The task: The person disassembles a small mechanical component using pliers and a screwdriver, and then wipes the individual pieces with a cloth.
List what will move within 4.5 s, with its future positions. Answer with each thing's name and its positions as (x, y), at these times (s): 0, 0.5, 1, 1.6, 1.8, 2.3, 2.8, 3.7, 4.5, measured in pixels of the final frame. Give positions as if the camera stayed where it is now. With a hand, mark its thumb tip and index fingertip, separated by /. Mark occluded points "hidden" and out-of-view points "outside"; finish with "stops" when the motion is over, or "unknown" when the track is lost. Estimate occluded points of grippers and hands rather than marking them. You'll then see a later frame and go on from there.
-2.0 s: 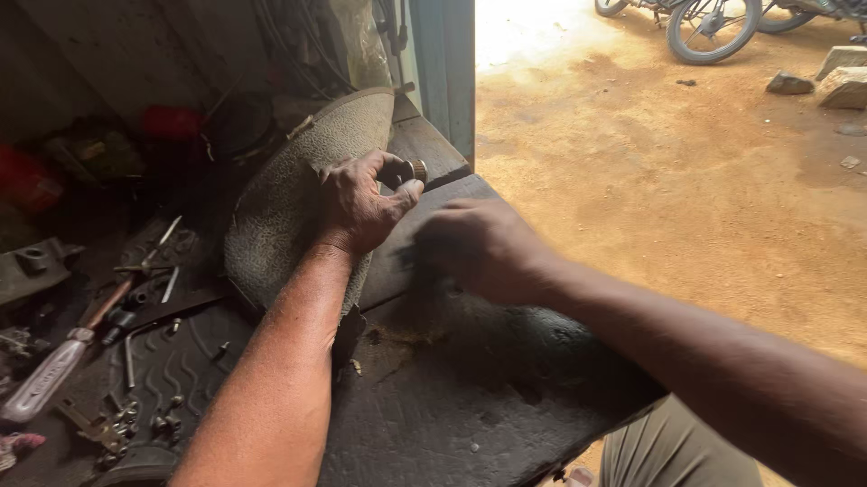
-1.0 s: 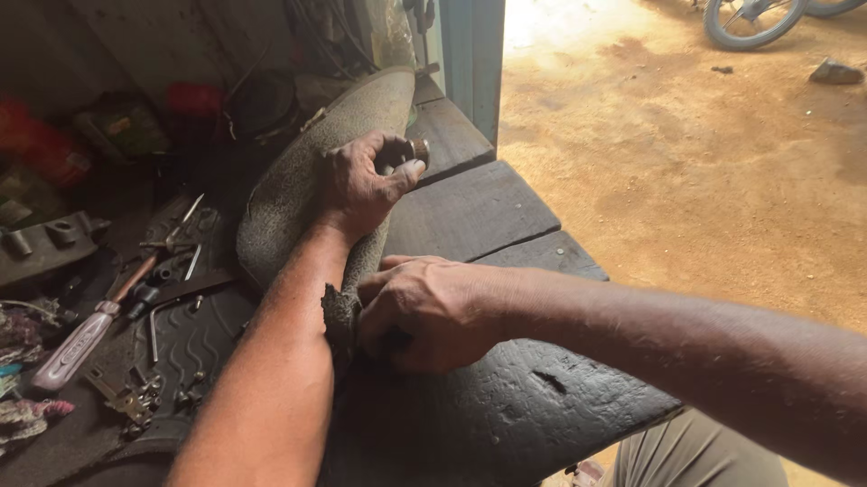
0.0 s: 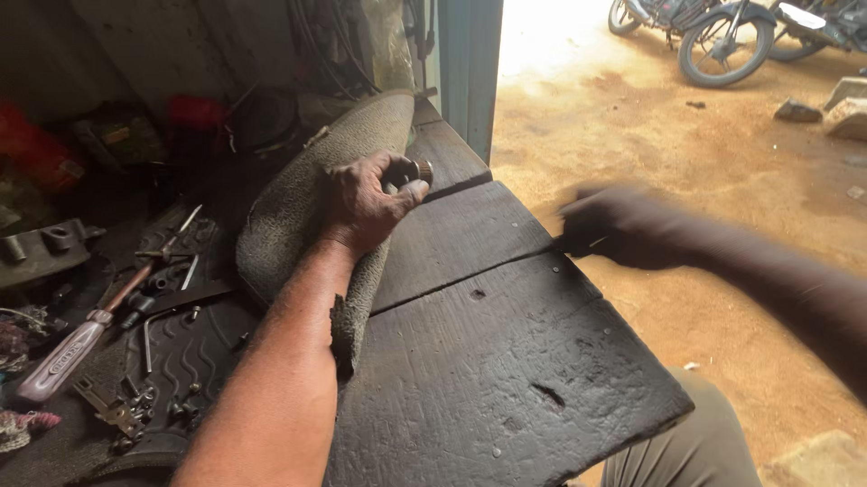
small splined metal gear: (419, 172) (417, 149) (323, 129) (562, 273) (565, 270) (589, 254) (577, 239) (380, 202) outside
small dark greasy rag: (574, 233) (413, 285) (566, 190) (597, 142) (467, 105) (352, 147) stops
black rubber floor mat: (271, 276) (285, 266) (317, 268) (343, 285) (359, 279) stops
multicoloured cotton waste bundle: (14, 379) (14, 379) (14, 379) (14, 379) (14, 379) outside outside (446, 204) hidden
left hand: (421, 187)/(410, 173) (422, 165)/(412, 151) (315, 130)/(323, 137) (554, 294)/(546, 273) (566, 281)/(561, 263) (580, 271)/(577, 252) (578, 251)/(577, 244) (391, 208)/(376, 195) (273, 50)/(252, 25)
right hand: (550, 216)/(543, 224) (443, 336)/(399, 318) (557, 206)/(544, 187) (581, 145)/(590, 143) (466, 114)/(443, 112) outside outside (435, 157)/(453, 145) (284, 227)/(270, 237)

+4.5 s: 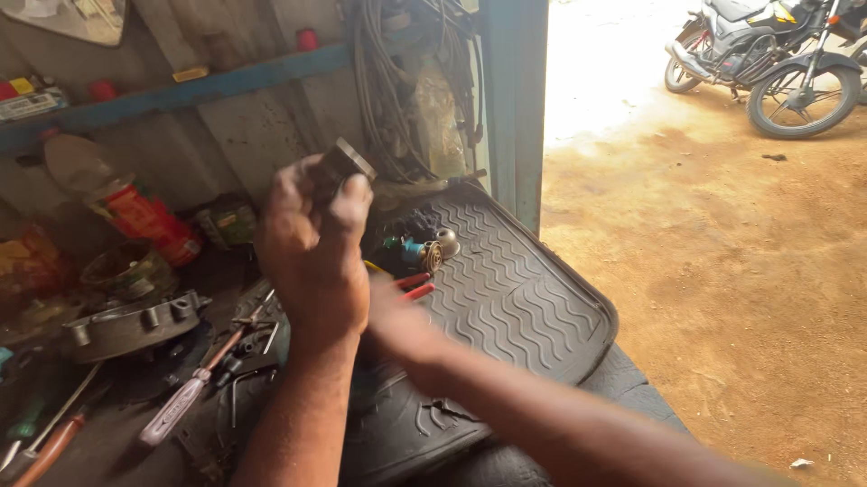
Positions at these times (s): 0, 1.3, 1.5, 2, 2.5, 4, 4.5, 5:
small splined metal gear: (347, 164) (464, 278) (471, 269) (466, 273) hidden (470, 282) (464, 273) (462, 273)
small dark greasy rag: (416, 223) (498, 261) (500, 259) (487, 267) (469, 270) (501, 256) (487, 260) (471, 265)
left hand: (354, 196)/(341, 177) (472, 290)/(458, 278) (486, 275)/(473, 269) (480, 286)/(469, 273) (466, 288)/(462, 269) (476, 302)/(468, 258) (477, 298)/(467, 260) (484, 290)/(461, 260)
right hand: (351, 304)/(340, 310) (504, 232)/(507, 228) (504, 235)/(500, 234) (486, 270)/(482, 262) (471, 274)/(462, 260) (486, 266)/(486, 257) (480, 263)/(479, 256) (470, 275)/(472, 266)

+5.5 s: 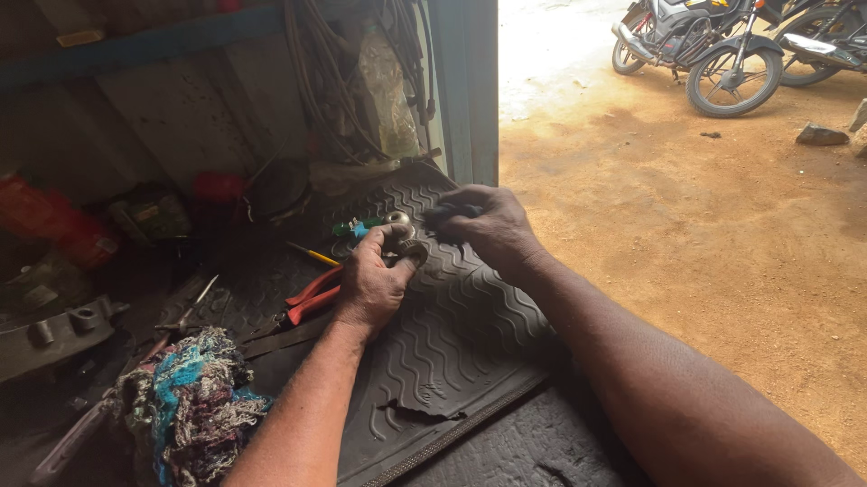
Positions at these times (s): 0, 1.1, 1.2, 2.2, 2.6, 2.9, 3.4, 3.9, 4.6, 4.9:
small dark greasy rag: (447, 219) (412, 232) (401, 246) (435, 236) (420, 237) (409, 236) (444, 218) (447, 221) (427, 246) (439, 220)
right hand: (434, 224)/(431, 213) (415, 229)/(415, 223) (402, 250)/(393, 253) (431, 236)/(437, 230) (414, 239)/(417, 231) (412, 236)/(412, 228) (425, 226)/(430, 217) (434, 219)/(434, 213) (425, 248)/(426, 238) (423, 226)/(431, 215)

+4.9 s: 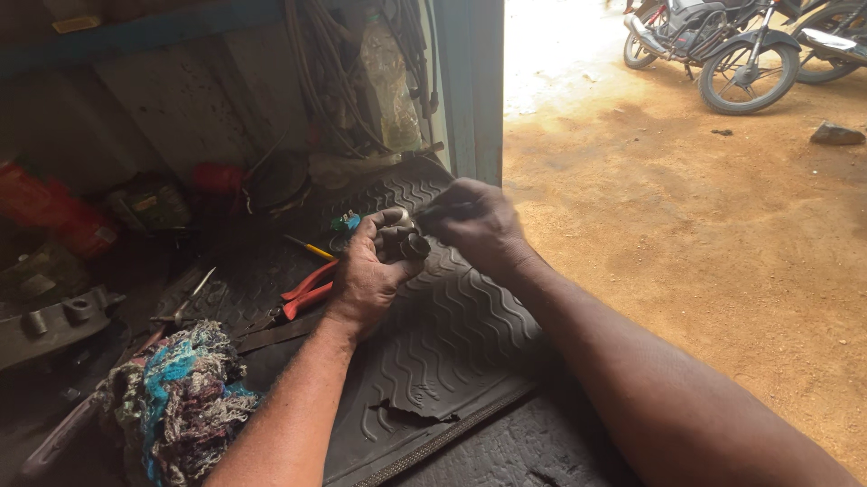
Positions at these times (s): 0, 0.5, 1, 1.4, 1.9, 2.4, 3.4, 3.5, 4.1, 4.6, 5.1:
small splined metal gear: (412, 245) (397, 248) (395, 249) (399, 246) (404, 242) (404, 233) (389, 243) (400, 234) (390, 237) (390, 233) hidden
small dark greasy rag: (440, 216) (418, 239) (423, 235) (416, 237) (447, 201) (446, 217) (418, 234) (440, 243) (438, 233) (407, 239) (395, 240)
left hand: (425, 263)/(405, 216) (422, 262)/(405, 218) (419, 261)/(406, 221) (434, 269)/(418, 218) (413, 241)/(414, 226) (392, 228)/(405, 217) (417, 248)/(413, 232) (410, 244)/(403, 224) (411, 247)/(406, 222) (415, 248)/(409, 226) (418, 243)/(404, 233)
right hand: (424, 222)/(432, 211) (414, 250)/(417, 234) (410, 249)/(414, 229) (415, 247)/(421, 229) (434, 203)/(434, 195) (437, 222)/(432, 212) (422, 235)/(409, 228) (430, 243)/(423, 244) (433, 236)/(418, 233) (429, 240)/(415, 236) (421, 240)/(402, 238)

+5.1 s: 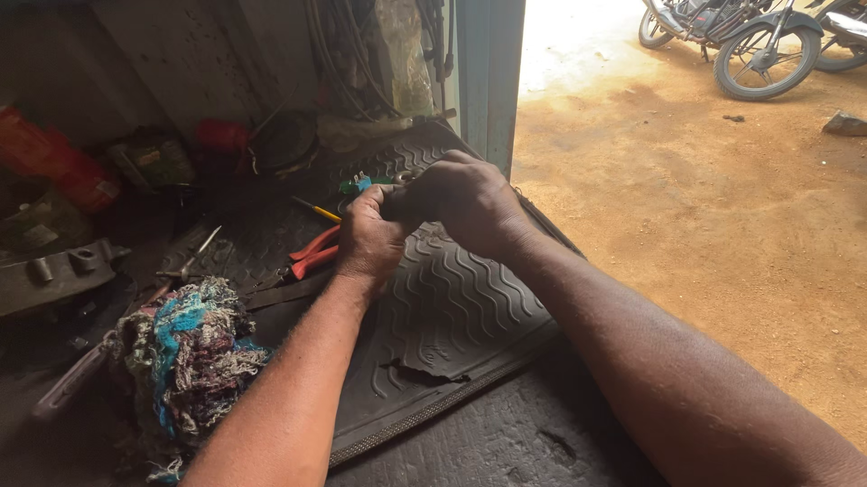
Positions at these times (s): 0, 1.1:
left hand: (428, 208)/(414, 198) (429, 208)/(419, 178)

